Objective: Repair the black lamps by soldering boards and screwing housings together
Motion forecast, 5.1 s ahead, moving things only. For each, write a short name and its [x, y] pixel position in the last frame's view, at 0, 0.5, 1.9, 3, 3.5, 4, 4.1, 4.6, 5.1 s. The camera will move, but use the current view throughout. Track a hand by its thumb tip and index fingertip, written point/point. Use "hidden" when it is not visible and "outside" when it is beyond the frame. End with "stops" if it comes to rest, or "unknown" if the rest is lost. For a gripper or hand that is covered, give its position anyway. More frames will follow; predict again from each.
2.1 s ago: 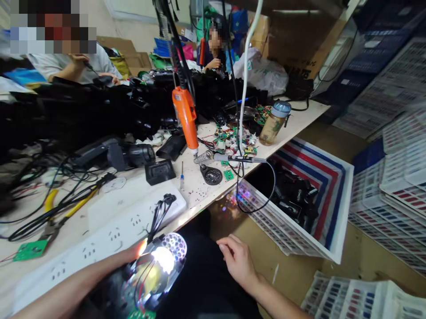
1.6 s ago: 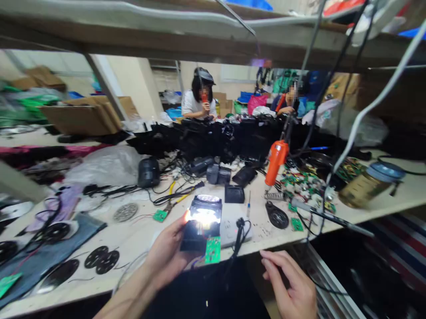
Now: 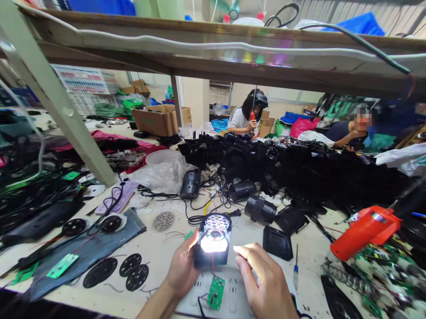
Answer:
black lamp housing: [214, 242] [209, 242] [224, 241] hidden [235, 238] [228, 233] stops
green circuit board with power cord: [216, 292] [212, 289] [222, 281] [262, 253] [258, 259] hidden hidden hidden hidden
black perforated pattern disc: hidden hidden [226, 229] hidden [284, 236] [283, 236] [283, 237] [275, 248] [277, 252]
white LED module with motor: [214, 242] [210, 239] [225, 239] [286, 230] [282, 239] [282, 239] [282, 240] [274, 251] [275, 253]
black rectangular plastic cover: [278, 243] [278, 243] [278, 243] [278, 243] [278, 243] [281, 243] [280, 244] [274, 252] [275, 254]
left hand: [206, 235]/[206, 230] [203, 227]/[207, 225] [216, 221]/[228, 230] unknown
right hand: [244, 258]/[233, 254] [237, 257]/[224, 245] [317, 288]/[307, 279] [301, 240]/[292, 243] [300, 254]/[286, 251] [342, 266]/[338, 258] [350, 277]/[349, 270] outside [362, 315]/outside

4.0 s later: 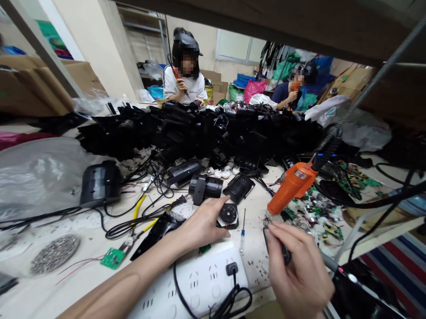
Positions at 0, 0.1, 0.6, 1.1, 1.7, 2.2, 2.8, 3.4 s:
black perforated pattern disc: [228, 213] [228, 213] [221, 228] [221, 233] stops
white LED module with motor: [227, 217] [227, 218] [219, 232] [218, 237] [217, 236] [217, 236] [219, 238] [221, 238]
orange electric screwdriver: [292, 187] [292, 187] [292, 187] [292, 187] [286, 182] [279, 183] [279, 191] [264, 209]
black rectangular plastic cover: [228, 219] [228, 219] [221, 232] [219, 235] [218, 235] [218, 235] [220, 238] [222, 239]
left hand: [227, 234]/[230, 196] [227, 233]/[231, 197] [217, 244]/[225, 209] [218, 253]/[221, 215] [282, 279]/[270, 274] [275, 306]/[285, 291] [214, 249]/[221, 222] [222, 250]/[225, 231]
right hand: [271, 235]/[266, 232] [277, 245]/[274, 244] [295, 259]/[301, 257] [287, 260]/[291, 269] [273, 193]/[283, 190] [266, 193]/[276, 189] [318, 205]/[261, 189] [281, 210]/[226, 193]

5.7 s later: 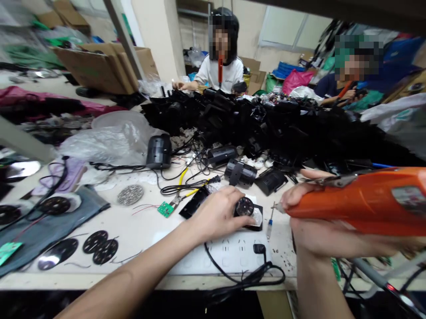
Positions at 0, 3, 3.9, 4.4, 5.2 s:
black perforated pattern disc: [244, 208] [166, 239] hidden hidden [173, 233]
white LED module with motor: [246, 214] [252, 216] [252, 216] [258, 219] [255, 211]
orange electric screwdriver: hidden [313, 196] [330, 190] [316, 186] [309, 192]
left hand: [254, 220]/[245, 200] [170, 245]/[177, 216] [269, 211]/[267, 209] [259, 233]/[255, 218] [244, 214]/[256, 207]

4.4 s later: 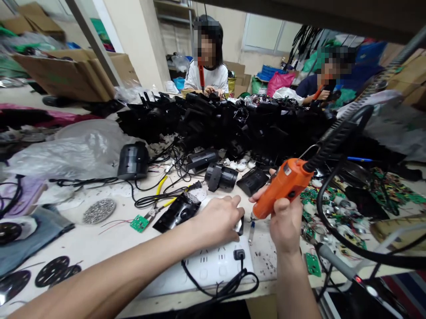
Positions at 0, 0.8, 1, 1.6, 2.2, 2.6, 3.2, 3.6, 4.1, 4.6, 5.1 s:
white LED module with motor: [236, 225] [231, 218] [230, 219] [229, 223] [230, 226] [228, 227] [226, 226] [224, 227] [225, 215] [225, 219] [225, 219]
orange electric screwdriver: [283, 187] [280, 194] [279, 193] [280, 193] [280, 194] [278, 195] [277, 194] [270, 197] [278, 196] [282, 193] [288, 189]
left hand: [238, 240]/[235, 223] [222, 221]/[233, 212] [224, 231]/[245, 221] [233, 244]/[234, 216] [234, 241]/[234, 217] [233, 242]/[233, 217] [230, 240]/[229, 219] [232, 241]/[227, 220] [224, 217]/[225, 207] [220, 222]/[225, 212] [223, 223]/[230, 209]
right hand: [282, 201]/[272, 177] [255, 191]/[261, 187] [254, 191]/[261, 186] [254, 190]/[260, 187] [253, 191]/[259, 192] [253, 192]/[260, 184] [253, 191]/[256, 192] [245, 194]/[248, 191] [252, 193]/[260, 188] unknown

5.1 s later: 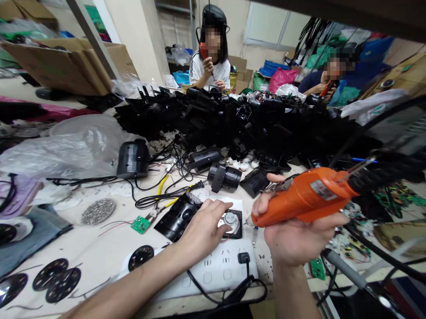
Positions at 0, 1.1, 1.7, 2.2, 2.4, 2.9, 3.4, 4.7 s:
orange electric screwdriver: [304, 197] [269, 196] [269, 194] [278, 196] [258, 192] [250, 189] [239, 188] [284, 185]
left hand: [228, 225]/[234, 210] [230, 225]/[232, 221] [233, 223]/[229, 222] [230, 227]/[231, 219] [231, 227]/[232, 216] [229, 227]/[228, 219] [232, 227]/[231, 214] [233, 227]/[230, 218]
right hand: [349, 212]/[273, 180] [303, 202]/[242, 183] [294, 193]/[245, 185] [315, 202]/[237, 187] [284, 195]/[223, 182] [276, 196]/[220, 187] [256, 193]/[211, 191] [312, 187]/[239, 188]

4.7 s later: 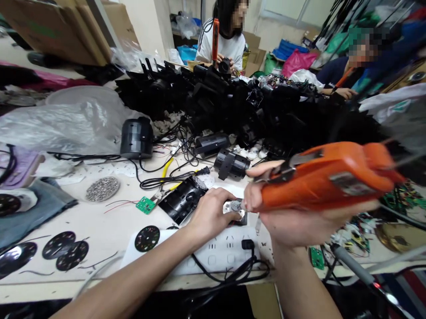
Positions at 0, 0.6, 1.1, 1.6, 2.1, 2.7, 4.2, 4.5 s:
white LED module with motor: [234, 208] [234, 209] [234, 210] [236, 203] [222, 193] stops
orange electric screwdriver: [322, 178] [295, 185] [299, 188] [307, 197] [308, 195] [308, 187] [303, 188] [303, 193]
left hand: [237, 215]/[235, 206] [239, 217]/[236, 205] [238, 215]/[236, 204] [241, 207]/[240, 201] [219, 199]/[224, 182] [215, 198]/[221, 184] [217, 195]/[221, 181] [218, 195]/[222, 181]
right hand: [360, 184]/[262, 178] [345, 197]/[254, 179] [355, 198]/[259, 180] [353, 204]/[269, 188] [353, 209]/[272, 185] [359, 201]/[276, 172] [348, 200]/[276, 174] [350, 205]/[273, 176]

